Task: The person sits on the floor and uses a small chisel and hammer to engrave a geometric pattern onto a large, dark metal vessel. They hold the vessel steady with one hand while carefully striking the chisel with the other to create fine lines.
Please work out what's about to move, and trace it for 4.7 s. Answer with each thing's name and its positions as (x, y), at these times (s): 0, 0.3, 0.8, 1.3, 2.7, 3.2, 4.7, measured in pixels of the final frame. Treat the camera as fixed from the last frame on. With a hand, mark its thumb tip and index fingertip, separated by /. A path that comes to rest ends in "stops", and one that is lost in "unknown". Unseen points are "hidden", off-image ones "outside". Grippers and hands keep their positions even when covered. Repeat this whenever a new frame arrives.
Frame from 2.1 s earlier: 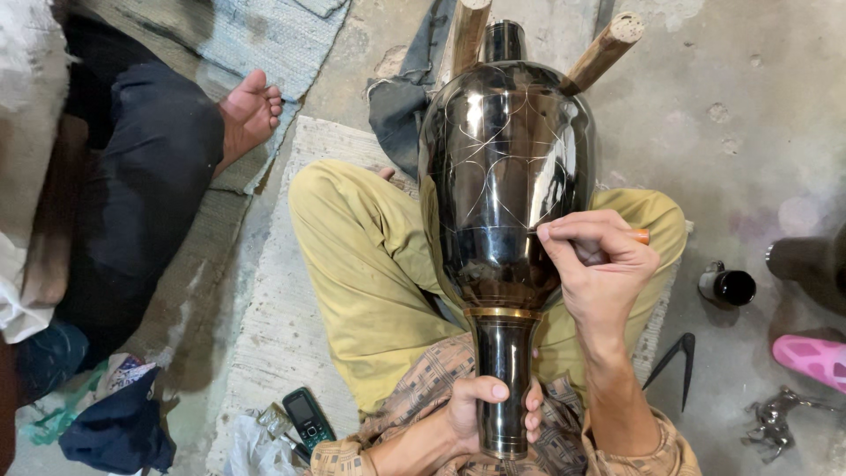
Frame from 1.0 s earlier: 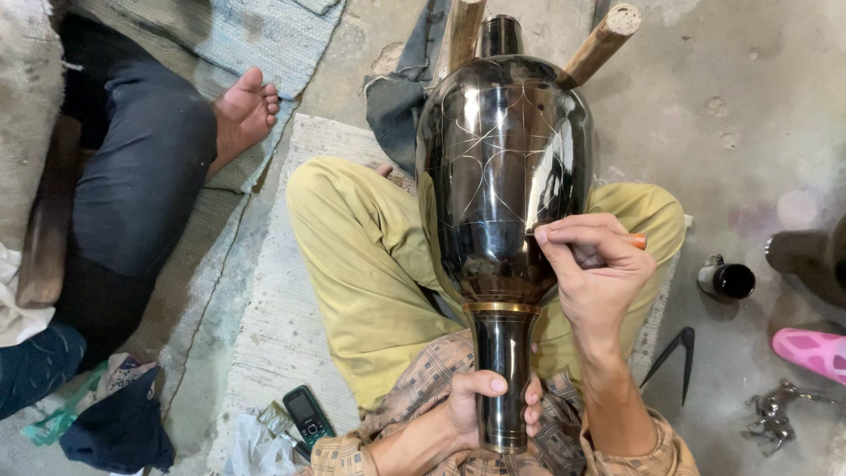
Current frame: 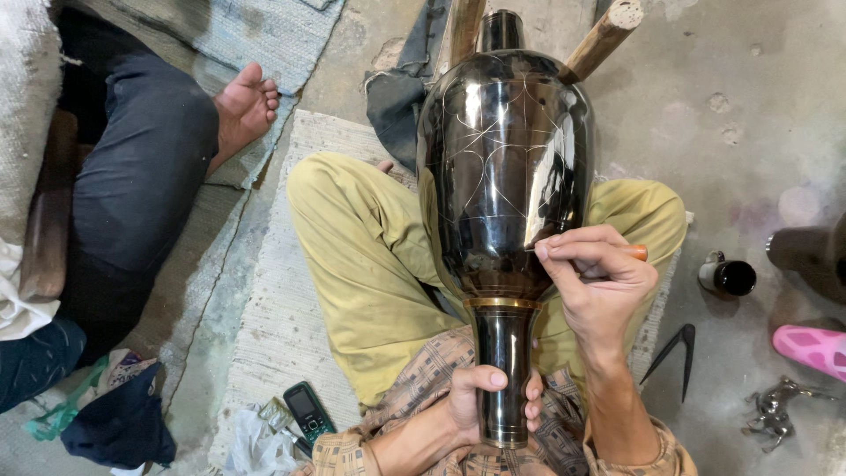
small engraving chisel with orange handle: (636, 253) (635, 255) (634, 263) (633, 272) (681, 273) (657, 246) (636, 221)
left hand: (501, 376)/(535, 344) (500, 376)/(536, 344) (496, 376)/(533, 348) (497, 375)/(529, 390) (522, 386)/(517, 362) (491, 369)/(535, 352) (490, 357)/(526, 372)
right hand: (540, 248)/(552, 248) (541, 247)/(552, 250) (540, 256)/(549, 259) (539, 263)/(547, 269) (588, 260)/(599, 261) (564, 239)/(577, 235) (543, 217)/(548, 216)

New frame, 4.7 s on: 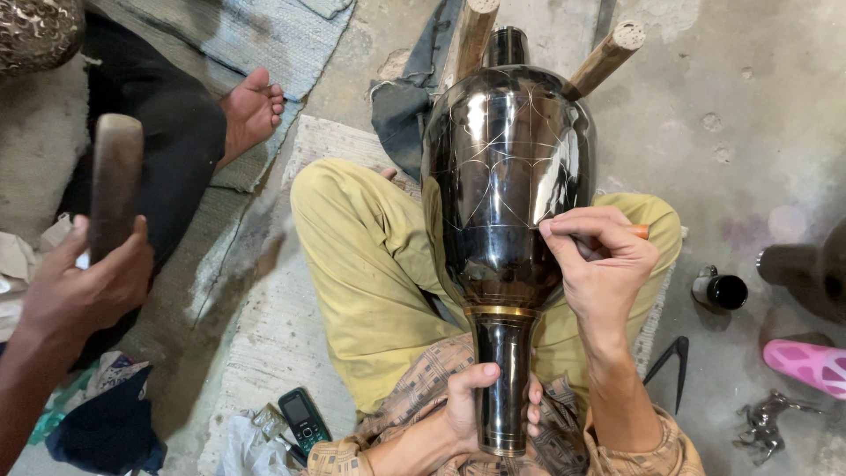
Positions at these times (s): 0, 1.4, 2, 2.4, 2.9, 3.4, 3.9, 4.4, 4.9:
small engraving chisel with orange handle: (637, 231) (638, 232) (639, 237) (637, 243) (637, 250) (638, 262) (637, 275) (633, 285) (629, 295)
right hand: (547, 226)/(553, 226) (548, 224)/(554, 223) (547, 230)/(554, 230) (547, 236)/(555, 236) (548, 245)/(555, 245) (546, 256)/(553, 256) (547, 267)/(554, 269) (543, 275)/(549, 278) (538, 287)/(547, 291)

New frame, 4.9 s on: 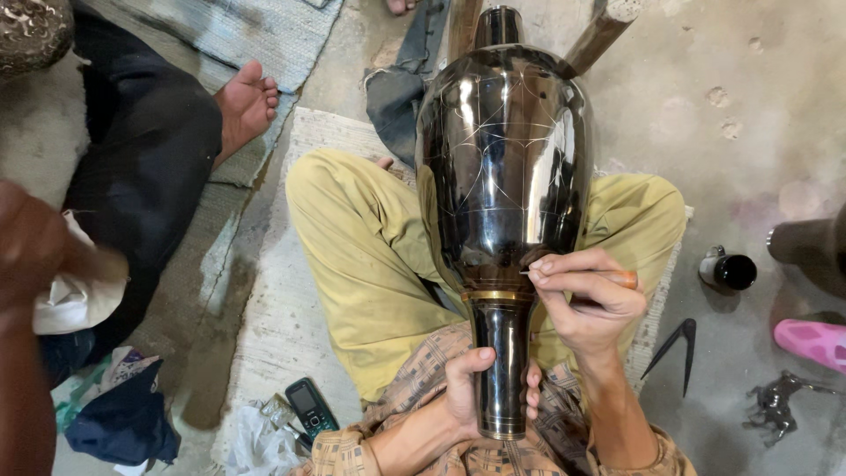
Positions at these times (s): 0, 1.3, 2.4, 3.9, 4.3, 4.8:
small engraving chisel with orange handle: (625, 279) (654, 257) (641, 223) (627, 219) stops
left hand: (487, 348)/(528, 358) (501, 381)/(523, 386) (303, 330)/(324, 336) (457, 359)/(492, 329) (491, 369)/(529, 344) (491, 369)/(531, 344)
right hand: (533, 273)/(542, 277) (565, 258)/(580, 263) (547, 216)/(557, 212) (536, 212)/(542, 216) (534, 217)/(541, 216) (534, 220)/(542, 220)

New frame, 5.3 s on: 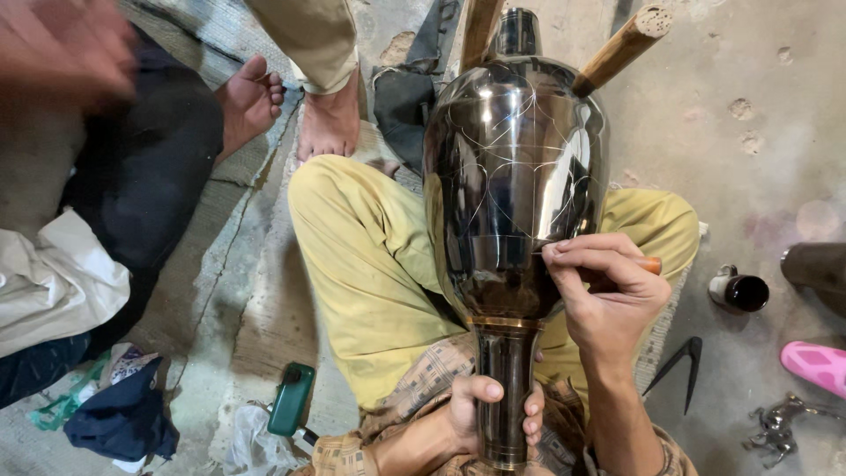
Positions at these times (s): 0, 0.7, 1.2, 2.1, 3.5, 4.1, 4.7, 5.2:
small engraving chisel with orange handle: (649, 266) (648, 272) (647, 276) (644, 293) (636, 311) (628, 323) (641, 316) (678, 309)
left hand: (492, 389)/(541, 357) (492, 387)/(537, 358) (495, 385)/(537, 357) (495, 382)/(539, 357) (491, 381)/(523, 402) (491, 378)/(525, 404) (490, 383)/(529, 406) (490, 383)/(537, 355)
right hand: (549, 252)/(558, 253) (549, 258)/(557, 262) (548, 260)/(559, 264) (545, 279)/(555, 284) (542, 297)/(550, 303) (544, 307)/(544, 313) (547, 308)/(558, 316) (589, 299)/(598, 302)

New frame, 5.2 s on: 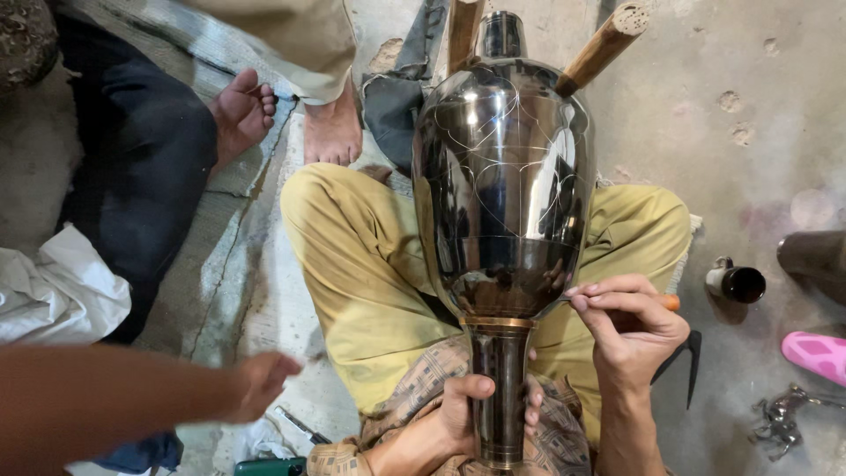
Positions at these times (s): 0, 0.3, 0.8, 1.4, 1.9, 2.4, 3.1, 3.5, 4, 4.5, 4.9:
small engraving chisel with orange handle: (668, 303) (674, 296) (680, 281) (642, 238) (641, 238) (640, 241) (642, 247) (642, 251) (641, 261) (639, 268) (636, 277)
left hand: (486, 384)/(533, 355) (492, 380)/(525, 365) (482, 390)/(538, 342) (493, 374)/(534, 381) (493, 373)/(533, 368) (493, 372)/(534, 367) (494, 370)/(533, 366) (494, 369)/(534, 366) (493, 366)/(535, 363) (491, 365)/(534, 378) (493, 362)/(534, 371)
right hand: (581, 296)/(589, 299) (587, 293)/(600, 290) (594, 279)/(607, 277) (545, 235)/(557, 234) (542, 234)/(552, 234) (543, 235)/(550, 237) (544, 241)/(550, 244) (543, 248)/(549, 249) (542, 256)/(551, 257) (541, 262)/(550, 266) (540, 269)/(548, 275)

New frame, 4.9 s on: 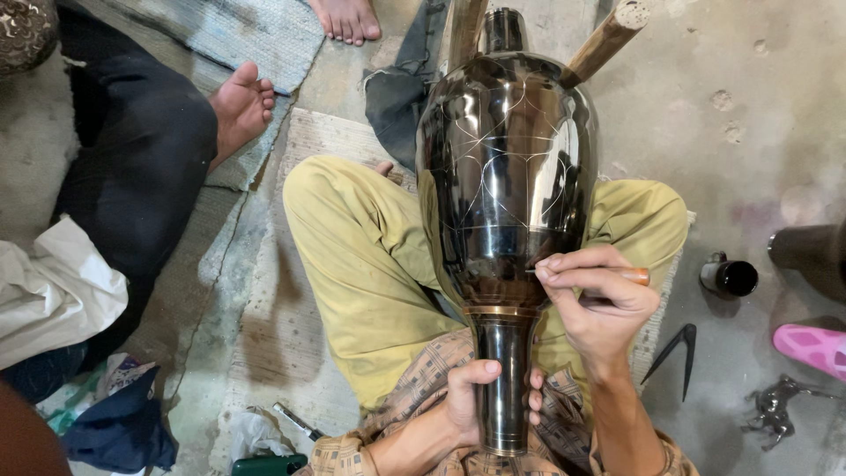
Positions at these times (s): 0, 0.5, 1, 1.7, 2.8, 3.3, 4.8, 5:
small engraving chisel with orange handle: (637, 276) (635, 284) (633, 298) (628, 307) (650, 249) (637, 234) (640, 241) (640, 243)
left hand: (493, 362)/(534, 371) (493, 361)/(535, 377) (493, 362)/(535, 371) (491, 363)/(531, 367) (489, 380)/(537, 347) (489, 376)/(536, 348) (491, 372)/(536, 341) (491, 370)/(537, 340)
right hand: (542, 269)/(550, 275) (541, 280)/(550, 286) (539, 289)/(546, 299) (537, 297)/(543, 307) (556, 244)/(567, 245) (542, 228)/(551, 228) (544, 231)/(552, 235) (544, 234)/(552, 236)

